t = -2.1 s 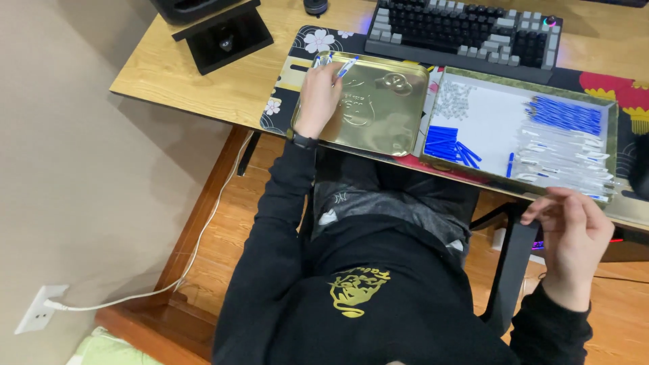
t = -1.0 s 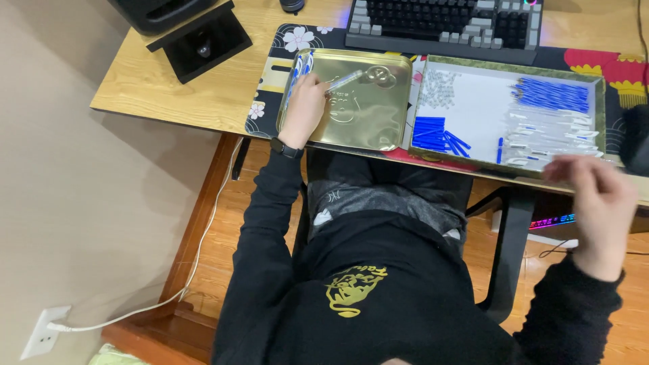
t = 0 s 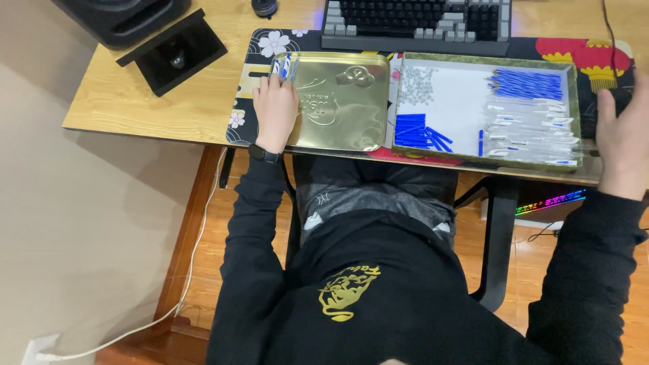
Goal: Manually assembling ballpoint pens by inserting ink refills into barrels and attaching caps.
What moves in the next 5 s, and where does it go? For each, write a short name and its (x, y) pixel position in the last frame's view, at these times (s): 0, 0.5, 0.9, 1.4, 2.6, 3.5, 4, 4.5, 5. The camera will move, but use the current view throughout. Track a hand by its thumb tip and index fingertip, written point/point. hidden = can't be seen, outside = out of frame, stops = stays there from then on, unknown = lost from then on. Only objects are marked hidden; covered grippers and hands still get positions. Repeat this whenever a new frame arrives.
assembled blue and clear pen: (294, 69) (288, 87) stops
clear pen barrel with white clip: hidden hidden hidden (519, 104) (388, 140) (393, 146) (394, 156) (391, 154) (391, 152)
black computer mouse: (621, 105) (619, 123) stops
left hand: (289, 85)/(287, 88) (321, 109)/(323, 98) (339, 117)/(343, 107) (363, 130)/(371, 118) (385, 142)/(395, 135) (392, 148)/(403, 142) (407, 157)/(410, 144) (403, 152)/(407, 143) (402, 152)/(406, 142)
right hand: (605, 88)/(634, 66) (503, 120)/(505, 106) (504, 121)/(506, 119) (499, 104)/(505, 98) (444, 108)/(442, 105) (440, 101)/(442, 98) (448, 100)/(442, 93) (410, 148)/(403, 143) (412, 149)/(409, 144)

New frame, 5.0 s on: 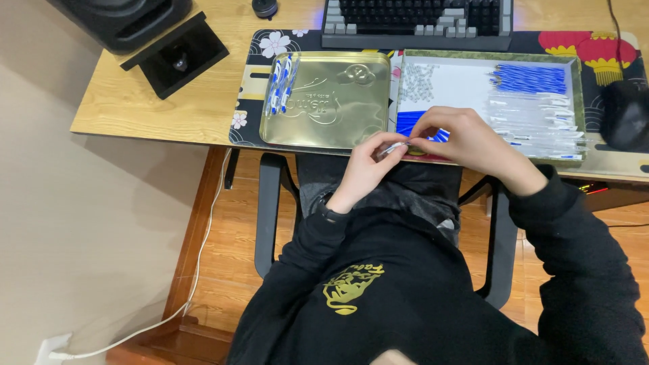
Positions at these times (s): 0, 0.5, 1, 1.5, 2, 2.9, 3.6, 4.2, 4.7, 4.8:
blue ink refill: hidden hidden hidden hidden (503, 71) (407, 137) (416, 142) (412, 145) (405, 147) (404, 145)
right hand: (414, 145)/(410, 140) (431, 112)/(431, 100) (499, 67)/(498, 64) (493, 72)/(493, 61) (498, 75)/(500, 71) (431, 139)/(417, 136) (418, 148)/(420, 145) (425, 144)/(428, 142) (433, 123)/(424, 113) (446, 108)/(440, 100)

